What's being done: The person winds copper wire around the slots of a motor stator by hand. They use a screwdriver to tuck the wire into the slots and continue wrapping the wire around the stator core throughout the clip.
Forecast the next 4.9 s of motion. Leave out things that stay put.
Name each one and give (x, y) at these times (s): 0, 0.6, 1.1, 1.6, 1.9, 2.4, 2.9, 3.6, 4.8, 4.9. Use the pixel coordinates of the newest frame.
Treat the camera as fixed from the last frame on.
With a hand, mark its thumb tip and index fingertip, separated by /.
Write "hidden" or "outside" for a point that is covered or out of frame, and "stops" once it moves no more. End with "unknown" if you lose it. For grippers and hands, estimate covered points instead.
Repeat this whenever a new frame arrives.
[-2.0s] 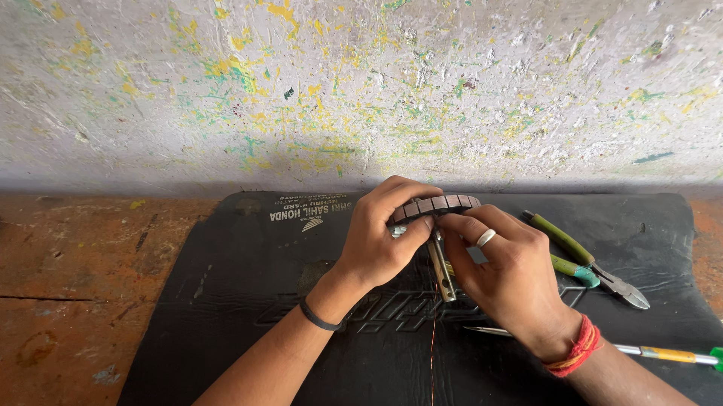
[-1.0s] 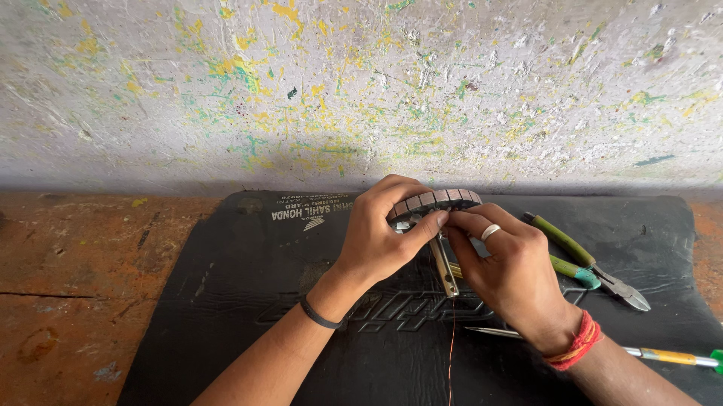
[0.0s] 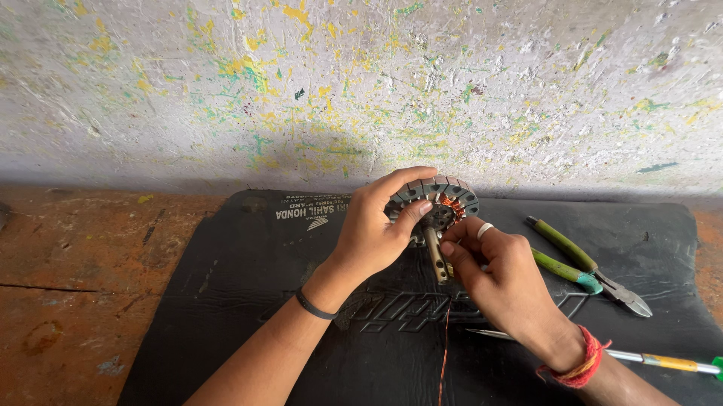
motor stator with shaft: (432, 211) (427, 207) (427, 209) (425, 208) (426, 207) (430, 209) (444, 216) (452, 222) (442, 213) (442, 214)
copper wire strand: (446, 333) (477, 351) (464, 353) (466, 336) (438, 334) (419, 316) (463, 303) (467, 304) (437, 329) (436, 329)
left hand: (430, 203)/(435, 171) (421, 198)/(425, 165) (422, 201)/(423, 172) (425, 198)/(423, 173) (422, 198)/(422, 173) (421, 217)/(434, 218) (425, 218)/(457, 183) (449, 242)/(470, 228) (444, 211)/(445, 175) (447, 210)/(443, 183)
right hand: (447, 248)/(449, 250) (452, 249)/(450, 256) (442, 257)/(438, 261) (438, 262)/(434, 263) (436, 275)/(432, 269) (424, 302)/(428, 300) (480, 218)/(478, 213) (489, 207)/(486, 210) (463, 225)/(466, 204) (463, 225)/(466, 205)

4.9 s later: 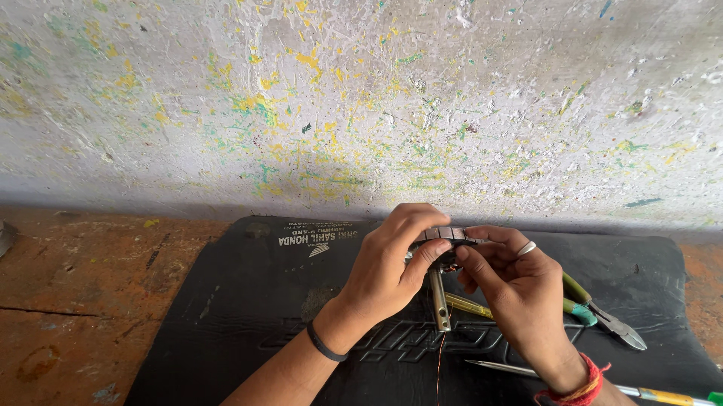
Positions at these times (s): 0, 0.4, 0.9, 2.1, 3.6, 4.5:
motor stator with shaft: (445, 245) (445, 248) (442, 248) (431, 236) (423, 235) (414, 231)
copper wire strand: (438, 359) (437, 360) (437, 358) (444, 349) (473, 373) (408, 318)
left hand: (451, 243)/(446, 216) (445, 257)/(452, 225) (450, 250)/(450, 226) (434, 238)/(430, 216) (424, 227)/(421, 202) (405, 215)/(402, 188)
right hand: (465, 255)/(467, 236) (462, 259)/(466, 236) (458, 262)/(464, 235) (453, 270)/(451, 257) (440, 286)/(439, 275) outside/(412, 394)

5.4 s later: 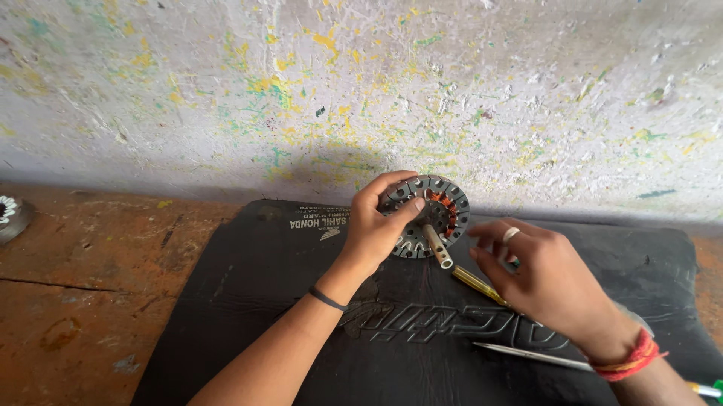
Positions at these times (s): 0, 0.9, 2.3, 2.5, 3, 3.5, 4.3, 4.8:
motor stator with shaft: (424, 217) (442, 211) (443, 217) (444, 218) (437, 213) (442, 214) stops
copper wire strand: hidden (451, 321) (453, 306) (453, 301) (469, 288) (469, 302) (477, 298) (473, 303)
left hand: (422, 202)/(418, 176) (426, 217)/(450, 202) (442, 214)/(440, 197) (443, 214)/(441, 193) (435, 213)/(434, 184) (440, 209)/(437, 189) (438, 216)/(438, 197) (439, 222)/(442, 204)
right hand: (476, 256)/(471, 238) (456, 257)/(440, 251) (444, 180)/(449, 174) (448, 180)/(446, 176) (462, 190)/(473, 191) (463, 213)/(468, 205) (465, 217)/(474, 208) (458, 227)/(464, 220)

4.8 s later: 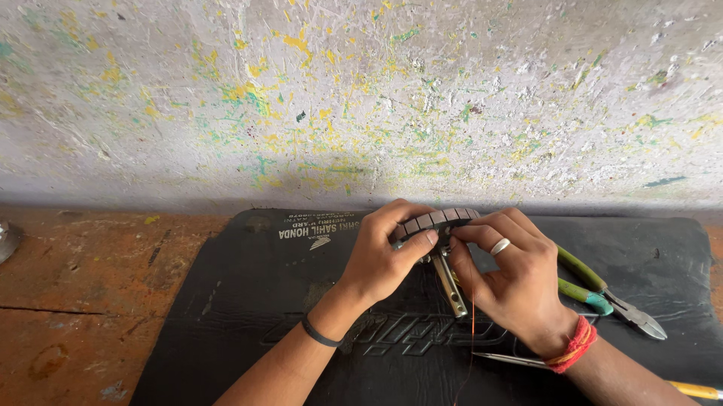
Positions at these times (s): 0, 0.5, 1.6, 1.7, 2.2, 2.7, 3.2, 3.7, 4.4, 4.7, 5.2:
motor stator with shaft: (436, 230) (428, 226) (433, 236) (434, 234) (440, 229) (452, 246) (455, 247) (448, 243) (445, 241) (443, 242) (434, 246)
copper wire strand: (473, 324) (457, 332) (386, 374) (394, 332) (448, 355) (475, 323) (500, 308) (470, 313) (415, 323) (437, 325) (453, 333)
left hand: (433, 236)/(436, 216) (410, 215)/(423, 184) (423, 226)/(429, 200) (421, 230)/(434, 200) (418, 246)/(442, 235) (434, 248)/(451, 238) (442, 260)/(468, 249) (428, 242)/(450, 213) (423, 246)/(449, 215) (424, 248)/(451, 212) (425, 255)/(443, 232)
right hand: (454, 241)/(459, 234) (438, 275)/(435, 263) (446, 336)/(427, 324) (448, 279)/(431, 261) (443, 280)/(439, 267) (467, 229)/(476, 221) (478, 218)/(479, 210) (482, 219)/(486, 216) (460, 239)/(468, 233) (462, 235)/(468, 226) (455, 246)/(466, 241)

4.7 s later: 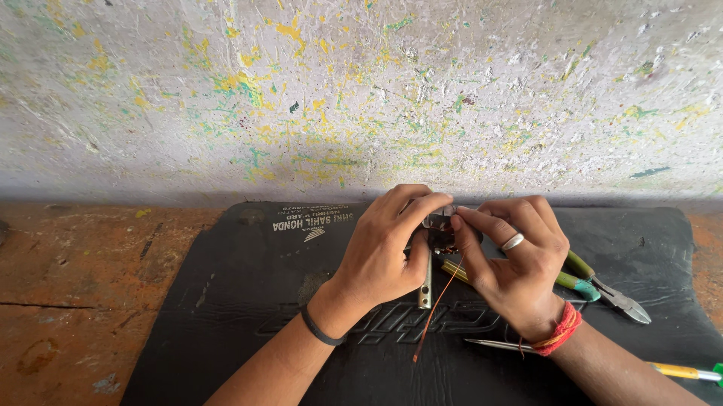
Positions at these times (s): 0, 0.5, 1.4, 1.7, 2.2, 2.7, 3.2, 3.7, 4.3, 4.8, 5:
motor stator with shaft: (438, 228) (430, 231) (426, 218) (426, 216) (426, 214) (424, 213) (434, 222) (419, 215) (414, 211) (423, 213) (429, 214)
copper wire strand: (433, 309) (448, 316) (461, 322) (460, 322) (477, 333) (482, 335) (486, 363) (392, 324) (438, 343) (447, 338) (475, 365)
small yellow screwdriver: (456, 272) (456, 272) (456, 272) (456, 272) (456, 272) (456, 272) (456, 272) (456, 272) (492, 287) (512, 191) (513, 187)
left hand: (420, 234)/(447, 197) (420, 241)/(439, 218) (423, 218)/(428, 192) (420, 216)/(427, 185) (426, 213)/(426, 187) (422, 211)/(424, 178) (435, 217)/(436, 189) (416, 203)/(410, 183) (401, 197)/(404, 172) (421, 205)/(417, 175) (428, 211)/(426, 181)
right hand: (457, 221)/(463, 211) (451, 231)/(461, 226) (439, 233)/(435, 216) (440, 233)/(436, 216) (438, 234)/(439, 220) (438, 244)/(433, 240) (456, 264)/(443, 261) (409, 402)/(409, 381) (473, 287)/(484, 255) (507, 200)/(511, 192) (497, 203)/(500, 187)

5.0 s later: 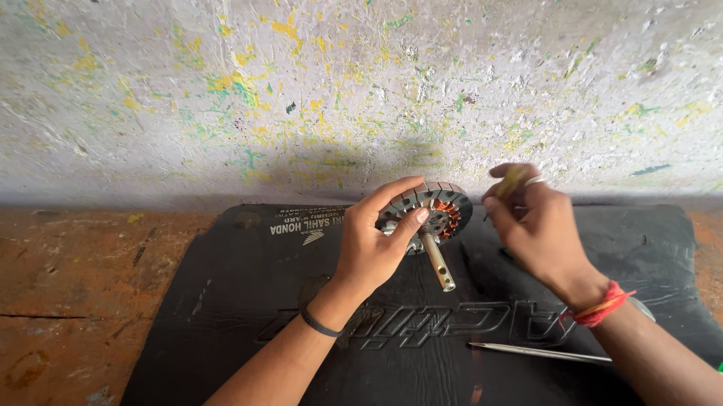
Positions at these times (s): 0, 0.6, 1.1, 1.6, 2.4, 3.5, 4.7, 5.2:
motor stator with shaft: (424, 215) (422, 215) (424, 212) (424, 219) (417, 216) (415, 208) (437, 222) (442, 226)
copper wire strand: (472, 367) (465, 344) (469, 350) (476, 353) (460, 342) (399, 286) (465, 327) (480, 315)
small yellow screwdriver: (506, 187) (518, 189) (497, 234) (498, 222) (477, 221) (478, 252) stops
left hand: (423, 212)/(420, 182) (418, 210)/(416, 179) (426, 216)/(423, 189) (433, 222)/(429, 197) (412, 206)/(407, 188) (394, 203)/(416, 204) (431, 221)/(446, 189) (452, 239)/(451, 206)
right hand: (490, 204)/(493, 188) (493, 194)/(502, 188) (462, 228)/(476, 211) (460, 218)/(470, 209) (471, 226)/(483, 215) (425, 326)/(414, 319) (460, 212)/(459, 221) (477, 200)/(473, 226)

